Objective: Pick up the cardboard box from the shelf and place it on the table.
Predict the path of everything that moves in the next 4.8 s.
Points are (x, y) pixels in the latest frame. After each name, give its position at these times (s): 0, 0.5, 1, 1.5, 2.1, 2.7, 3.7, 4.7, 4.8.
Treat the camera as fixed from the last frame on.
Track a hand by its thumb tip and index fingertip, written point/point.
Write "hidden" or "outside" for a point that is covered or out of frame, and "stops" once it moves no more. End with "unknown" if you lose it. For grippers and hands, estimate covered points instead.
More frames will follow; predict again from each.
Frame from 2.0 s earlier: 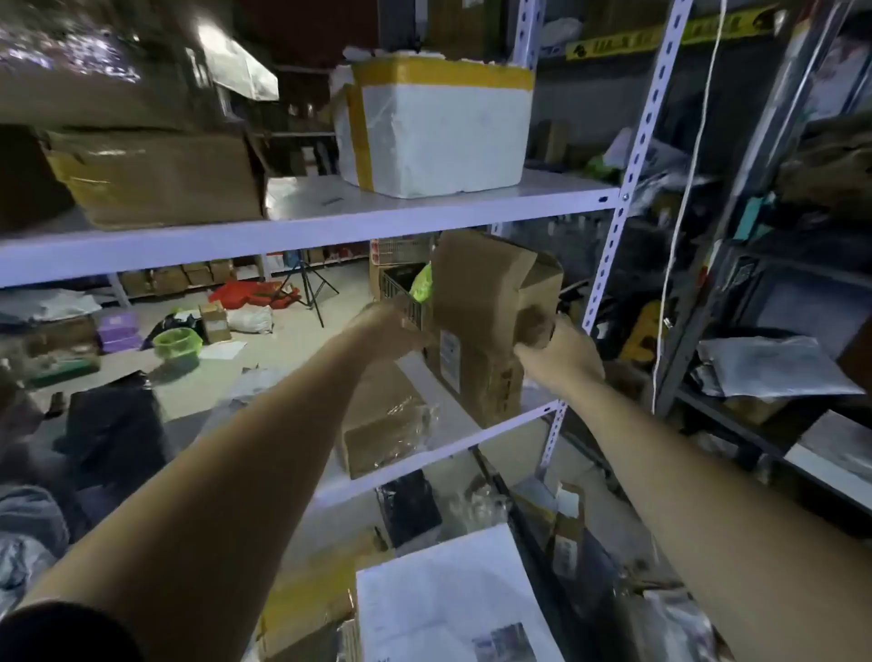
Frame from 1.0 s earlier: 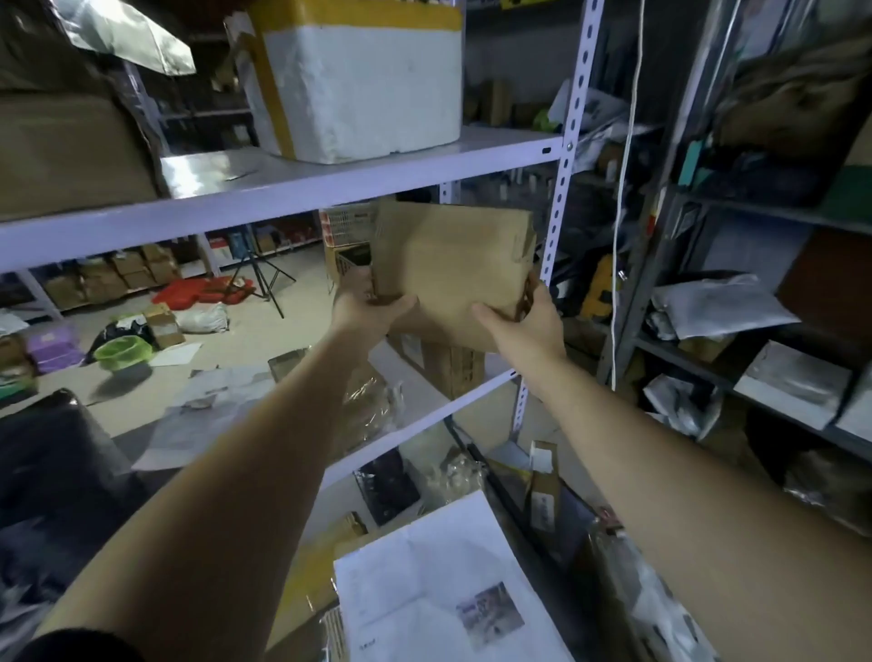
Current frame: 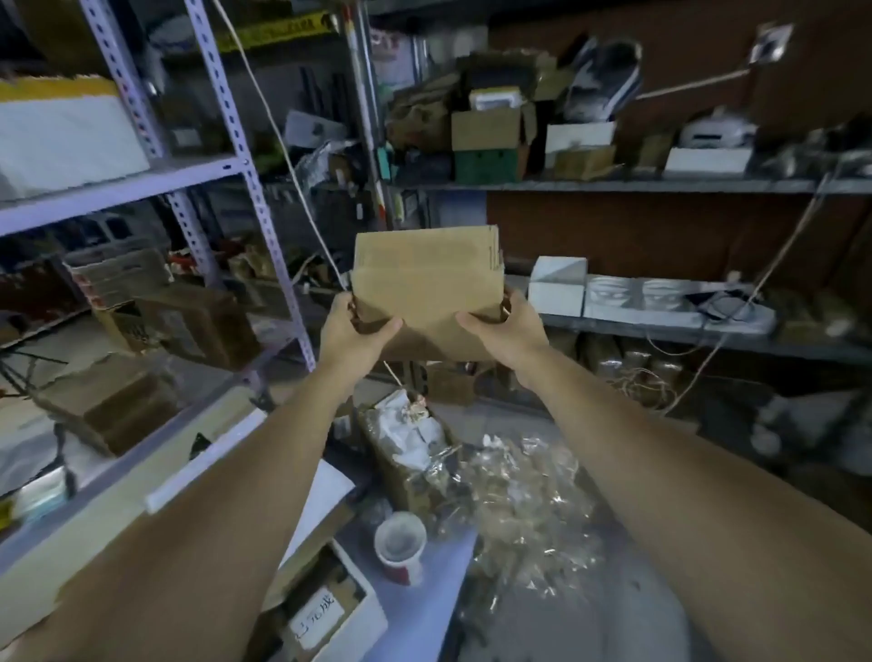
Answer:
small brown cardboard box: (426, 291) (723, 327) outside outside hidden hidden outside outside outside
left hand: (400, 319)/(370, 304) (678, 343)/(644, 319) outside outside unknown
right hand: (461, 312)/(493, 284) (763, 357)/(804, 339) outside unknown

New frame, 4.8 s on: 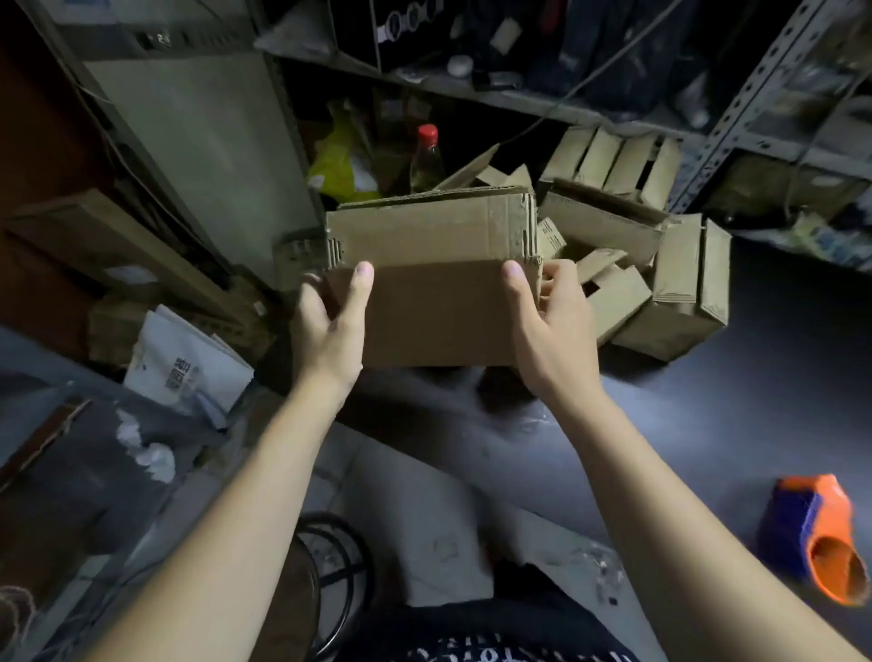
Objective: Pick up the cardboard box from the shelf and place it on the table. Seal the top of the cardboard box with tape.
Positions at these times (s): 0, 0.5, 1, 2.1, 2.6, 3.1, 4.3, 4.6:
small brown cardboard box: (433, 278) (420, 379) (470, 400) (539, 417) (529, 423) (513, 437) (488, 469) (488, 469)
orange and blue tape dispenser: (812, 536) (812, 536) (812, 536) (758, 483) (706, 440) (597, 356) (529, 380) (523, 380)
left hand: (363, 263)/(355, 283) (381, 361)/(359, 378) (431, 393)/(397, 366) (482, 397)/(466, 358) (482, 398)/(474, 373) (492, 385)/(471, 326) (470, 339)/(483, 334) (458, 339)/(470, 337)
right hand: (514, 264)/(523, 277) (499, 382)/(506, 396) (568, 420)/(566, 415) (734, 505)/(749, 500) (691, 469)/(720, 473) (560, 401)/(617, 389) (517, 414)/(548, 396) (518, 410)/(545, 398)

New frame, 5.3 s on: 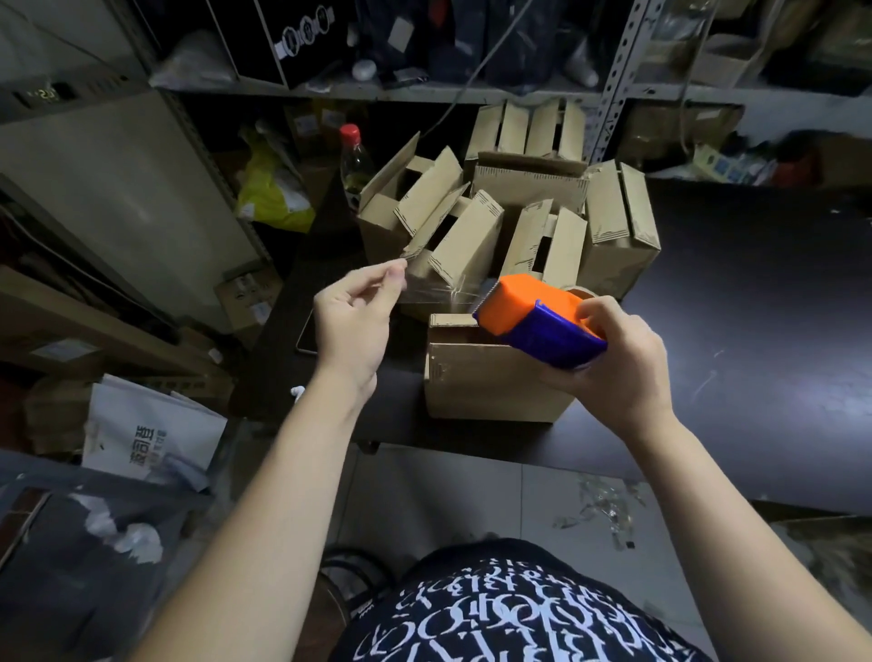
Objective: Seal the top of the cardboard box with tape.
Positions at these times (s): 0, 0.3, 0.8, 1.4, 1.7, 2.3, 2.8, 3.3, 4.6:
small brown cardboard box: (490, 374) (490, 374) (500, 363) (499, 364) (499, 366) (497, 369) (496, 372) (499, 371) (515, 363)
orange and blue tape dispenser: (541, 321) (543, 309) (544, 305) (533, 318) (528, 322) (525, 327) (522, 328) (527, 325) (653, 369)
left hand: (394, 271)/(400, 261) (432, 328)/(412, 287) (446, 362)/(420, 301) (449, 357)/(420, 304) (451, 360)/(424, 305) (413, 328)/(417, 326) (420, 340)/(429, 339) (463, 368)/(465, 323) (467, 366)/(468, 319)
right hand: (538, 366)/(576, 314) (542, 345)/(563, 288) (528, 325)/(559, 286) (523, 322)/(549, 295) (516, 325)/(542, 299) (512, 332)/(540, 306) (510, 332)/(539, 305) (531, 324)/(539, 302) (654, 375)/(687, 373)

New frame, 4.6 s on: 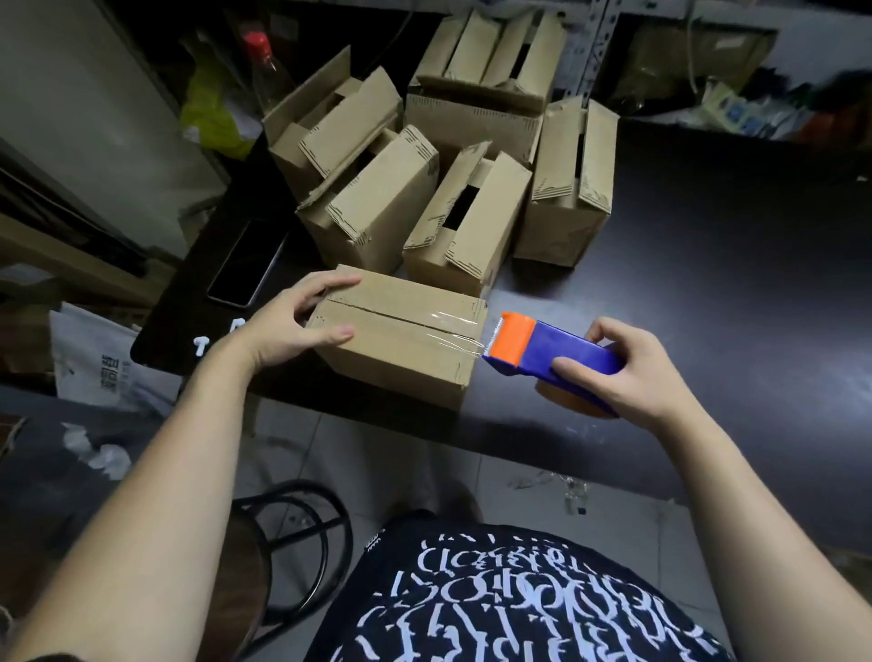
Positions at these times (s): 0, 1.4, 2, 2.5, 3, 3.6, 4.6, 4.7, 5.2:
small brown cardboard box: (401, 336) (404, 332) (341, 373) stops
orange and blue tape dispenser: (553, 358) (545, 366) (463, 319) (399, 356) (405, 348) (440, 363) (570, 335) (563, 334) (532, 359)
strip of clear tape: hidden hidden hidden hidden hidden (308, 276) (304, 239) (347, 270) (242, 339)
left hand: (351, 334)/(362, 281) (354, 305)/(359, 280) (339, 247)/(365, 239) (329, 308)/(343, 315) (335, 290)/(336, 295) (253, 194)/(259, 198) (241, 200)/(245, 206) (275, 243)/(274, 230) (246, 314)/(231, 304)
right hand: (550, 365)/(592, 365) (541, 353)/(567, 391) (434, 367)/(489, 363) (363, 420)/(428, 409) (375, 402)/(422, 385) (417, 405)/(454, 399) (553, 337)/(559, 391) (547, 347)/(561, 378) (503, 374)/(532, 354)

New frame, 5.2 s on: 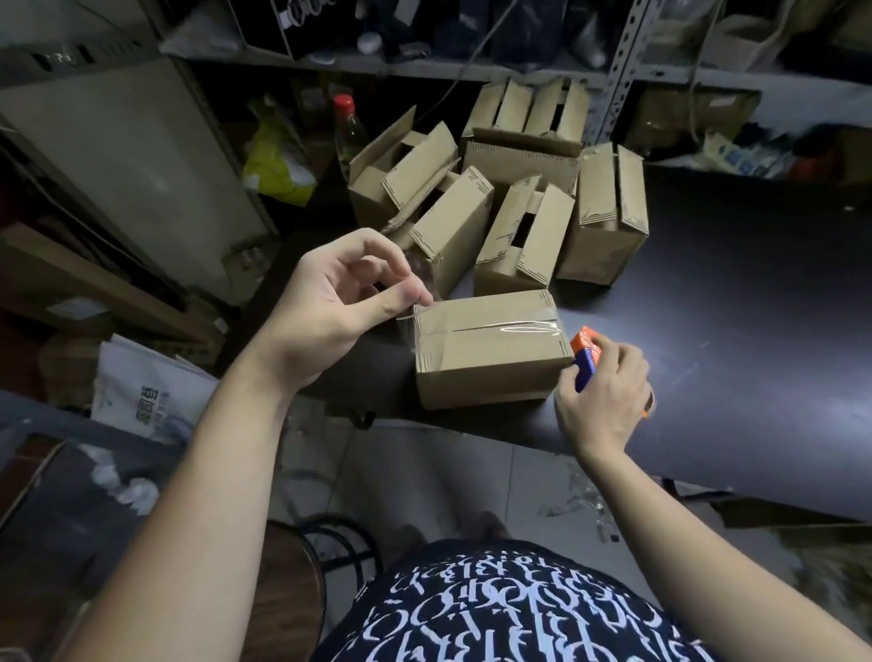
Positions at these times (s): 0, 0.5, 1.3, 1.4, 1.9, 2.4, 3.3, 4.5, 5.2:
small brown cardboard box: (490, 348) (462, 357) (448, 347) (445, 342) (445, 342) (445, 342) (445, 342) (464, 351) (467, 348)
orange and blue tape dispenser: (590, 360) (606, 377) stops
strip of clear tape: (416, 311) (384, 319) (442, 340) (431, 341) (390, 363) (401, 383) (407, 388) (453, 400) (455, 399)
left hand: (423, 290)/(408, 284) (390, 308)/(368, 291) (412, 311)/(401, 292) (405, 307)/(397, 297) (342, 313)/(345, 319) (349, 335)/(349, 341) (374, 357)/(374, 347) (408, 397)/(420, 380) (420, 395)/(424, 388)
right hand: (572, 369)/(596, 351) (506, 345)/(526, 329) (476, 323)/(454, 293) (465, 331)/(424, 332) (436, 394)/(444, 404) (454, 399)/(456, 419) (445, 399)/(447, 416) (494, 423)/(491, 396) (495, 410)/(496, 407)

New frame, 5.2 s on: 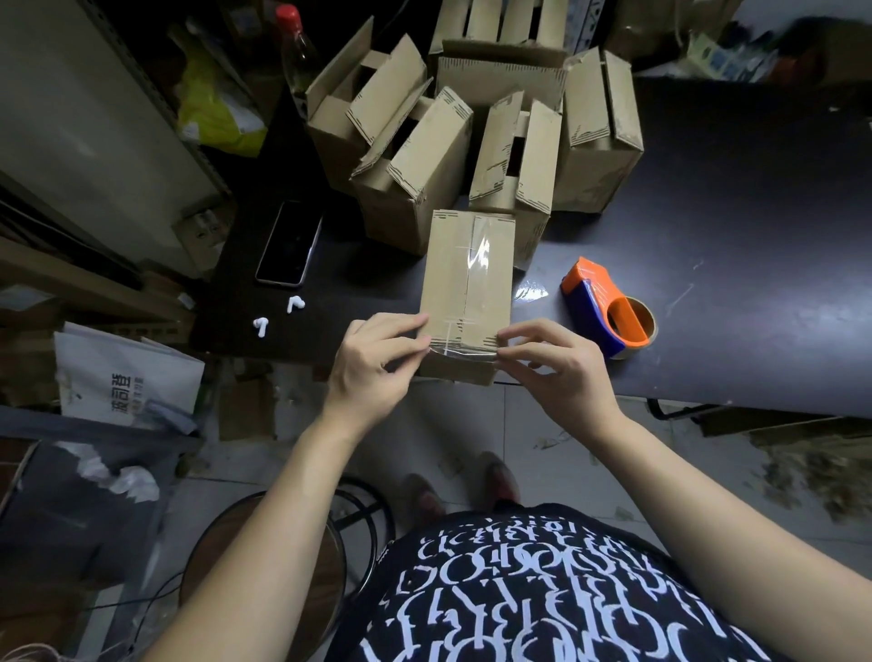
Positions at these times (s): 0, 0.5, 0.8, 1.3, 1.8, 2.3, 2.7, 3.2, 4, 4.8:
small brown cardboard box: (466, 292) (471, 294) (470, 294) (472, 294) (473, 294) (490, 301) (490, 296) (476, 308) (478, 311) (502, 302)
strip of clear tape: (461, 347) (470, 349) (469, 348) (469, 349) (470, 349) (529, 354) (542, 337) (543, 268) (495, 238) (494, 227)
left hand: (422, 347)/(426, 339) (424, 352)/(429, 346) (435, 349)/(431, 346) (435, 351)/(421, 327) (429, 355)/(419, 330) (471, 346)/(452, 323) (452, 272)/(415, 237) (423, 295)/(413, 269) (457, 312)/(446, 265) (499, 308)/(492, 277)
right hand: (504, 353)/(503, 350) (512, 363)/(513, 352) (512, 360)/(512, 351) (510, 361)/(524, 346) (509, 369)/(516, 356) (572, 351)/(575, 345) (536, 340)/(557, 334) (541, 303)/(548, 275) (503, 313)/(520, 276) (599, 336)/(610, 333)

